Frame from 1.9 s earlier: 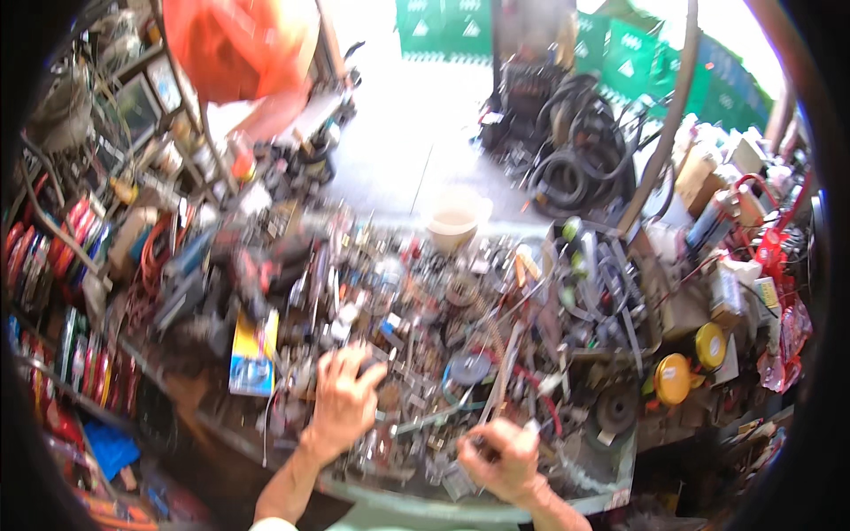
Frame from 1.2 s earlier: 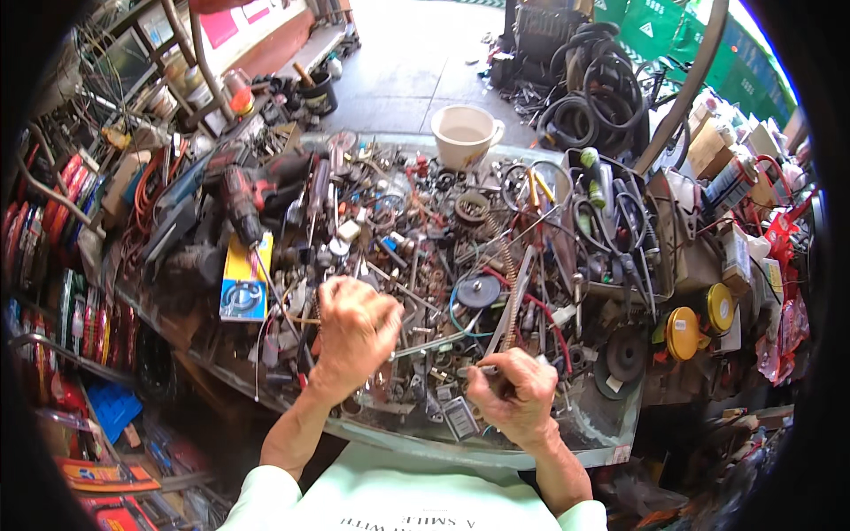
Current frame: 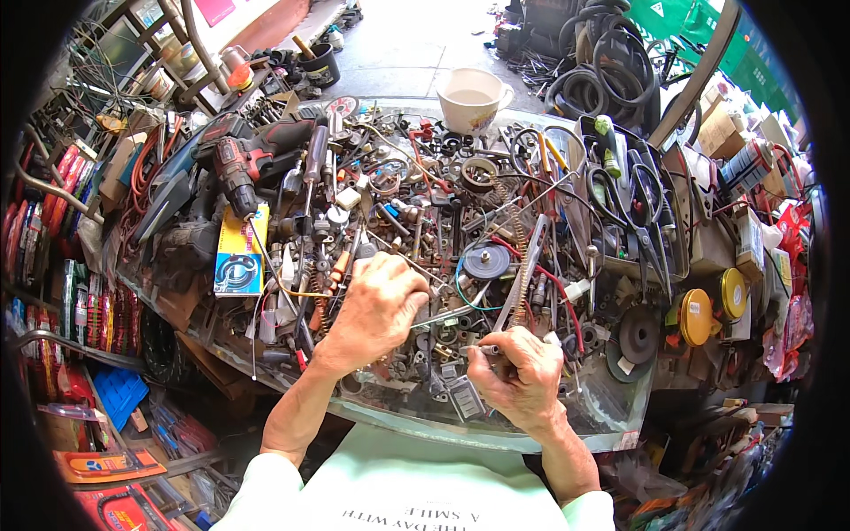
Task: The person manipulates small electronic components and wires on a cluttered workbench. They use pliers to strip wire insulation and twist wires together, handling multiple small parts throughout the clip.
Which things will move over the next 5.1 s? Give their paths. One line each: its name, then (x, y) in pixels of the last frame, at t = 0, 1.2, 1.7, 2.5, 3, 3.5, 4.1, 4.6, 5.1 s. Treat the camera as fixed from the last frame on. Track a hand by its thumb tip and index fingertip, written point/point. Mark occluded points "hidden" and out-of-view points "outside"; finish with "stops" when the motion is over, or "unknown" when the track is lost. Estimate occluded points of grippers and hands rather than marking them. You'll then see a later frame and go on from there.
small silver metal sleeve: (489, 349) (491, 319) (485, 325) (481, 327) (496, 326) (494, 322) stops
short flat-headed bolt: hidden (496, 293) (489, 298) (488, 302) (502, 312) (498, 304) (493, 295) stops
left hand: (423, 299)/(423, 291) (485, 303)/(488, 286) (476, 312)/(481, 293) (474, 317)/(481, 301) (489, 322)/(496, 308) (484, 312)/(491, 299) (480, 310)/(484, 294) stops
right hand: (474, 353)/(486, 348) (502, 323)/(503, 310) (501, 322)/(501, 317) (495, 328)/(496, 321) (506, 323)/(508, 321) (502, 319)/(507, 305) (519, 305)/(510, 310) (508, 308)/(500, 311) (510, 302)/(507, 321)

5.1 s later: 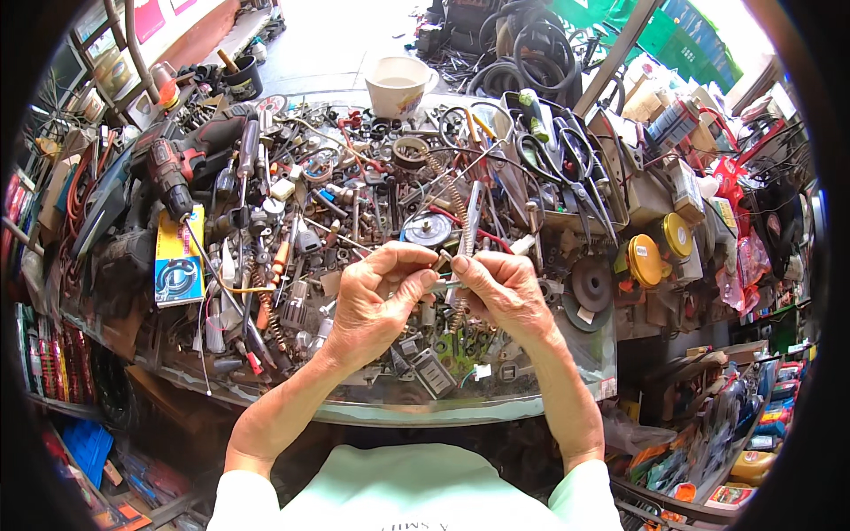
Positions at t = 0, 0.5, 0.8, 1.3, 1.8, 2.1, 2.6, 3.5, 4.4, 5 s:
small silver metal sleeve: (445, 283) (438, 281) (441, 284) (442, 284) (440, 283) (441, 280) (440, 284) (439, 285) (420, 255) (396, 241)
short flat-headed bolt: (441, 260) (438, 256) (439, 258) (442, 262) (442, 262) (443, 259) (442, 265) (442, 262) (423, 227) hidden
left hand: (432, 276)/(432, 257) (426, 275)/(428, 257) (428, 275)/(430, 257) (430, 279)/(433, 261) (428, 277)/(431, 261) (429, 274)/(431, 260) (425, 279)/(432, 265) (427, 279)/(433, 263) (413, 274)/(421, 243) (390, 260)/(392, 242)
right hand: (458, 264)/(458, 286) (453, 276)/(450, 274) (457, 273)/(450, 286) (457, 274)/(455, 285) (455, 281)/(455, 281) (451, 282)/(453, 268) (454, 282)/(451, 273) (457, 279)/(455, 272) (469, 265)/(467, 252) (499, 243)/(493, 232)

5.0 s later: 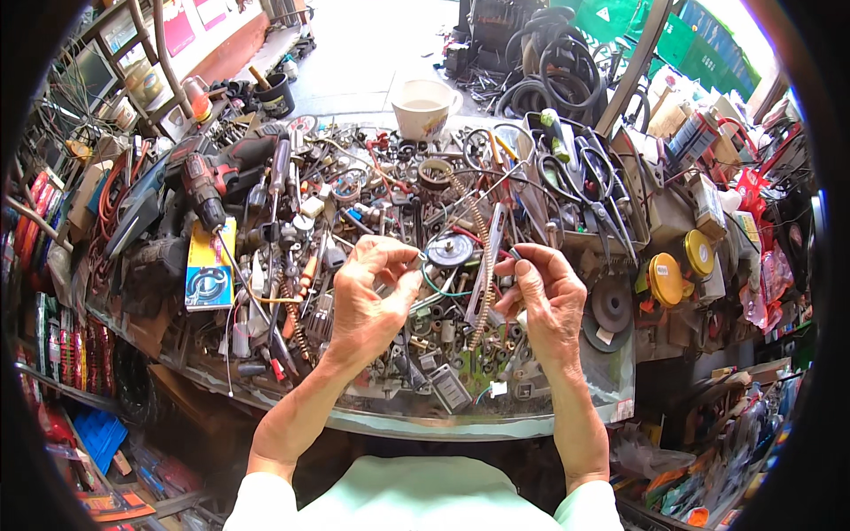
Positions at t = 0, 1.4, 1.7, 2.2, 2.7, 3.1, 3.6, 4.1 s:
small silver metal sleeve: (420, 259) hidden hidden hidden (443, 307) hidden hidden hidden
short flat-headed bolt: hidden hidden hidden (477, 269) (482, 271) (486, 273) (514, 265) (488, 273)
left hand: (414, 277)/(417, 259) (462, 290)/(456, 277) (462, 281)/(461, 277) (466, 268)/(475, 278) (468, 269)/(478, 283) (482, 291)/(478, 274) (477, 300)/(486, 249) (477, 292)/(488, 259)
right hand: (520, 262)/(514, 252) (493, 273)/(501, 257) (498, 270)/(499, 256) (506, 274)/(492, 261) (488, 283)/(480, 273) (500, 278)/(484, 262) (517, 270)/(516, 247) (498, 282)/(502, 255)

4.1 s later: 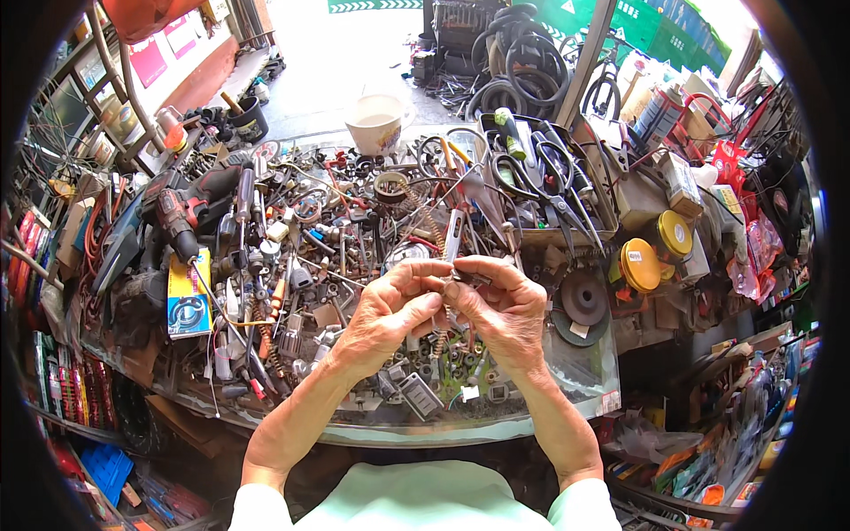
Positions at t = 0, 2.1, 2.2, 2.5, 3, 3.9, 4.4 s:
small silver metal sleeve: hidden (448, 287) (450, 289) (452, 289) (450, 288) (430, 308) (421, 301)
left hand: (434, 300)/(444, 266) (422, 309)/(434, 258) (425, 309)/(435, 257) (439, 305)/(436, 248) (438, 303)/(446, 270) (414, 317)/(420, 301) (406, 312)/(412, 294)
right hand: (453, 288)/(455, 261) (464, 276)/(454, 270) (463, 277)/(454, 270) (465, 281)/(465, 275) (466, 281)/(463, 275) (437, 293)/(444, 322) (434, 299)/(432, 295)

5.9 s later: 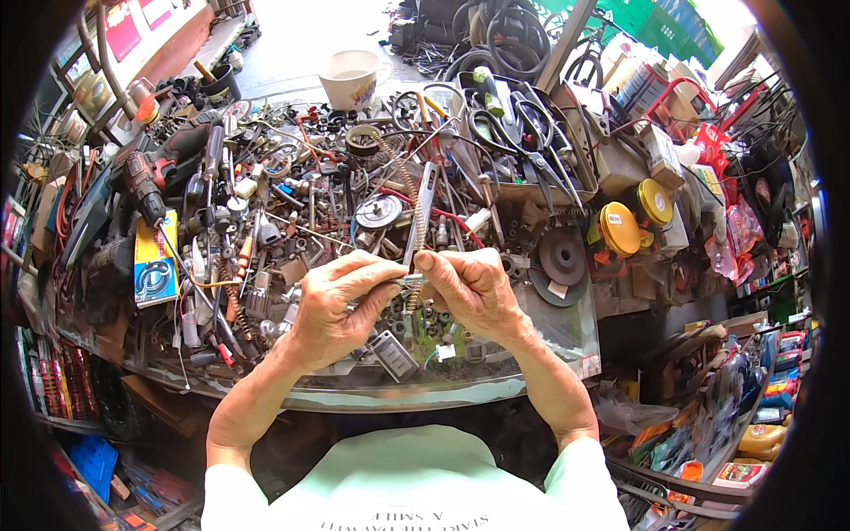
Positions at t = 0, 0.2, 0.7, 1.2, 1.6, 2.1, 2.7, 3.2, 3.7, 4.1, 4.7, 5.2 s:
small silver metal sleeve: (412, 279) (400, 279) (406, 250) (442, 288) (452, 286) (450, 289) (455, 293) (426, 303) (422, 281) (400, 279) (403, 289) (532, 269)
left hand: (393, 290)/(404, 269) (389, 286)/(401, 267) (380, 270)/(392, 258) (432, 311)/(417, 284) (445, 313)/(418, 285) (444, 315)/(418, 272) (445, 325)/(438, 299) (434, 322)/(425, 299) (417, 307)/(407, 290) (397, 292)/(387, 252) (404, 299)/(401, 278) (363, 272)/(356, 257)
right hand: (412, 284)/(416, 277) (408, 278)/(420, 277) (448, 236)/(425, 252) (455, 296)/(448, 280) (476, 298)/(465, 277) (469, 299)/(467, 280) (456, 309)/(448, 286) (428, 293)/(436, 285) (439, 255)/(427, 266) (424, 278)/(413, 285) (408, 297)/(395, 285) (544, 285)/(548, 277)

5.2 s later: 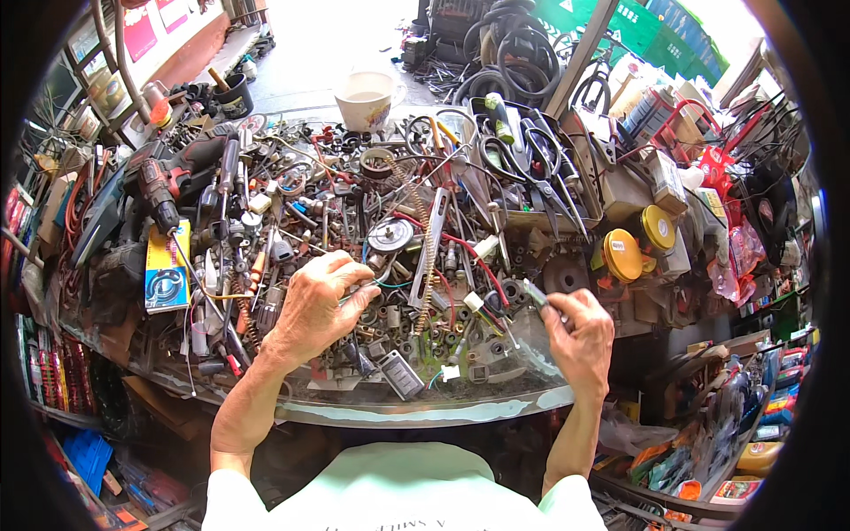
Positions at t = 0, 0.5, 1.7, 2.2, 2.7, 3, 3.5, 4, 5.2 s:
small silver metal sleeve: (537, 295) (537, 313) hidden hidden hidden hidden hidden hidden hidden
grey pulley wheel: (390, 235) (390, 235) (356, 223) stops
long flat metal bar: (429, 246) (429, 246) (434, 226) (436, 229) (434, 224) (436, 226) (435, 243) stops
long rusty coil spring: (428, 287) (428, 287) (438, 226) (444, 232) (439, 225) (439, 230) (438, 239) stops
thin teal wire: (385, 283) (385, 283) (312, 261) (341, 243) (367, 290) stops
left hand: (374, 293)/(368, 279) (378, 298)/(387, 274) (290, 261)/(298, 222) (340, 267)/(345, 257) (350, 279)/(358, 253) (352, 280)/(355, 264) (342, 268)/(343, 255) (333, 252)/(322, 255) (384, 306)/(391, 275)
right hand: (548, 311)/(552, 303) (541, 323)/(550, 313) (418, 296)/(404, 268) (407, 308)/(393, 285) (414, 292)/(408, 275) (429, 273)/(425, 261) (472, 230)/(485, 230) (449, 296)/(455, 291) (386, 304)/(383, 277)

